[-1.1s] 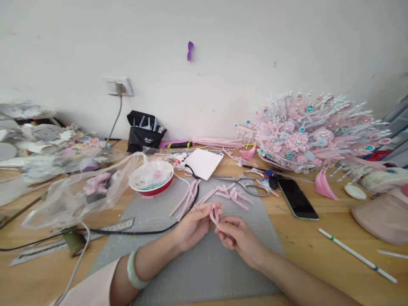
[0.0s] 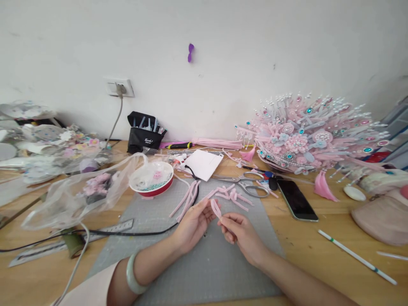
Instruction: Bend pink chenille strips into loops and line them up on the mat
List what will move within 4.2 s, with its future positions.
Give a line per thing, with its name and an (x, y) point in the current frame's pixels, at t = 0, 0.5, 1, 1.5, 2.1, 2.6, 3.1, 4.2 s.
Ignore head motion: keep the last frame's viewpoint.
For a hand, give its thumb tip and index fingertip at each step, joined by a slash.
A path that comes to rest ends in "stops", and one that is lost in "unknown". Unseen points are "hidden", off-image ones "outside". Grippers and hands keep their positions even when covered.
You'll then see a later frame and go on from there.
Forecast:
pink chenille strip: (216, 209) (215, 214) (214, 214) (219, 225) (215, 208) (226, 198) stops
pink chenille strip: hidden hidden hidden hidden hidden hidden (193, 191) (212, 238)
left hand: (209, 201)/(216, 204) (215, 204)/(215, 221) (219, 216)/(218, 223) (222, 224)/(219, 228) (213, 203)/(213, 210) (206, 197)/(204, 200) (199, 205)/(200, 209) (225, 222)/(222, 234)
right hand: (220, 217)/(220, 227) (218, 220)/(221, 231) (218, 217)/(219, 226) (220, 242)/(213, 246) (227, 217)/(218, 214) (230, 209)/(229, 213) (229, 209)/(228, 213) (226, 211)/(222, 217)

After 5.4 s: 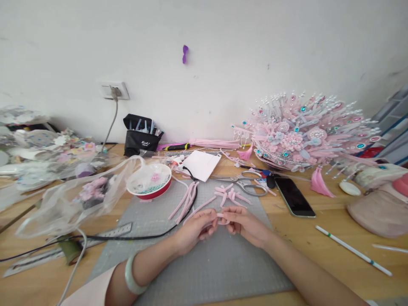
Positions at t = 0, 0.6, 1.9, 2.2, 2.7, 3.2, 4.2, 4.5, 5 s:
left hand: (217, 213)/(214, 226) (219, 214)/(217, 226) (221, 215)/(225, 218) (223, 221)/(224, 222) (226, 228)/(226, 229) (226, 226)/(229, 229) (221, 215)/(223, 221) (220, 213)/(220, 221) (220, 216)/(219, 220)
right hand: (223, 215)/(221, 218) (227, 207)/(222, 214) (224, 208)/(222, 214) (224, 209)/(222, 214) (224, 212)/(221, 218) (223, 212)/(221, 220) (225, 212)/(225, 221) (226, 209)/(225, 219) (223, 214)/(222, 216)

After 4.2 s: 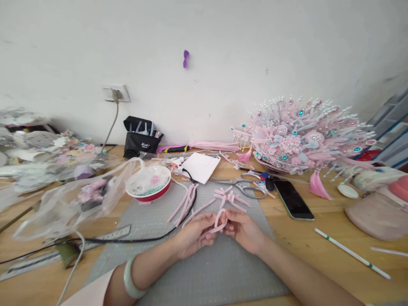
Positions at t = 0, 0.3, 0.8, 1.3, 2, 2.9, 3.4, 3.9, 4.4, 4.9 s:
pink chenille strip: (221, 224) (222, 224) (220, 223) (220, 222) (223, 224) (220, 223) (219, 224) (221, 226) (220, 226) (211, 214)
left hand: (220, 217)/(223, 224) (219, 216)/(220, 224) (219, 219)/(218, 222) (221, 223)/(220, 226) (224, 228)/(222, 230) (222, 222)/(223, 225) (223, 227)/(223, 228) (225, 231)/(224, 231) (228, 235)/(226, 231) (217, 215)/(214, 216)
right hand: (224, 214)/(225, 223) (225, 211)/(225, 221) (222, 216)/(221, 218) (224, 212)/(223, 218) (225, 219)/(223, 224) (222, 213)/(218, 217) (222, 214)/(219, 222) (225, 214)/(221, 221) (223, 214)/(220, 222) (215, 222)/(216, 229)

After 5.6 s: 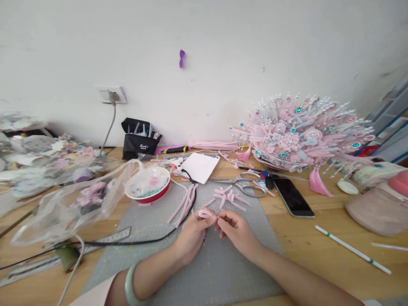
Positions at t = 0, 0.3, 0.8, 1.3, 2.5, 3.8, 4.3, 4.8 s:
pink chenille strip: (207, 215) (212, 218) (209, 213) (210, 214) (209, 214) (213, 212) (217, 213) (216, 216)
left hand: (217, 216)/(215, 221) (220, 219)/(218, 223) (218, 215)/(214, 220) (218, 220)/(214, 223) (219, 216)/(215, 224) (216, 216)/(216, 214) (216, 218)/(217, 206) (217, 218)/(220, 221)
right hand: (217, 219)/(215, 225) (221, 221)/(220, 226) (219, 224)/(216, 223) (218, 224)/(221, 231) (220, 222)/(221, 228) (221, 218)/(225, 221) (222, 219)/(222, 227) (220, 217)/(225, 229)

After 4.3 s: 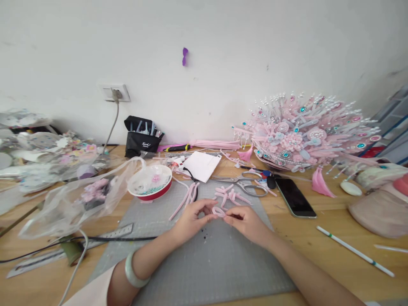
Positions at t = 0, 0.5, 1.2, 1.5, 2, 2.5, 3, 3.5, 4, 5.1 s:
pink chenille strip: (219, 212) (218, 215) (220, 216) (222, 220) (224, 217) (222, 217) (222, 224) (221, 223) (221, 222) (219, 208)
left hand: (218, 216)/(219, 205) (219, 217)/(222, 220) (220, 221)/(225, 222) (222, 224)/(226, 226) (222, 224)/(230, 222) (216, 221)/(219, 223) (218, 229)/(222, 231) (221, 225)/(224, 223) (219, 224)/(225, 222) (213, 207)/(214, 207)

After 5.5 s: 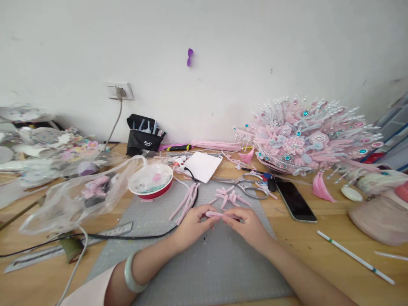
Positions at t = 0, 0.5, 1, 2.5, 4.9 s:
pink chenille strip: (214, 214) (214, 216) (220, 226) (241, 187) hidden
left hand: (219, 218)/(219, 221) (221, 220)/(219, 220) (224, 238)/(219, 231) (215, 211)/(217, 217) (211, 202)/(209, 206)
right hand: (223, 218)/(221, 221) (222, 222)/(222, 226) (221, 238)/(221, 246) (243, 194)/(240, 194) (226, 206)/(215, 200)

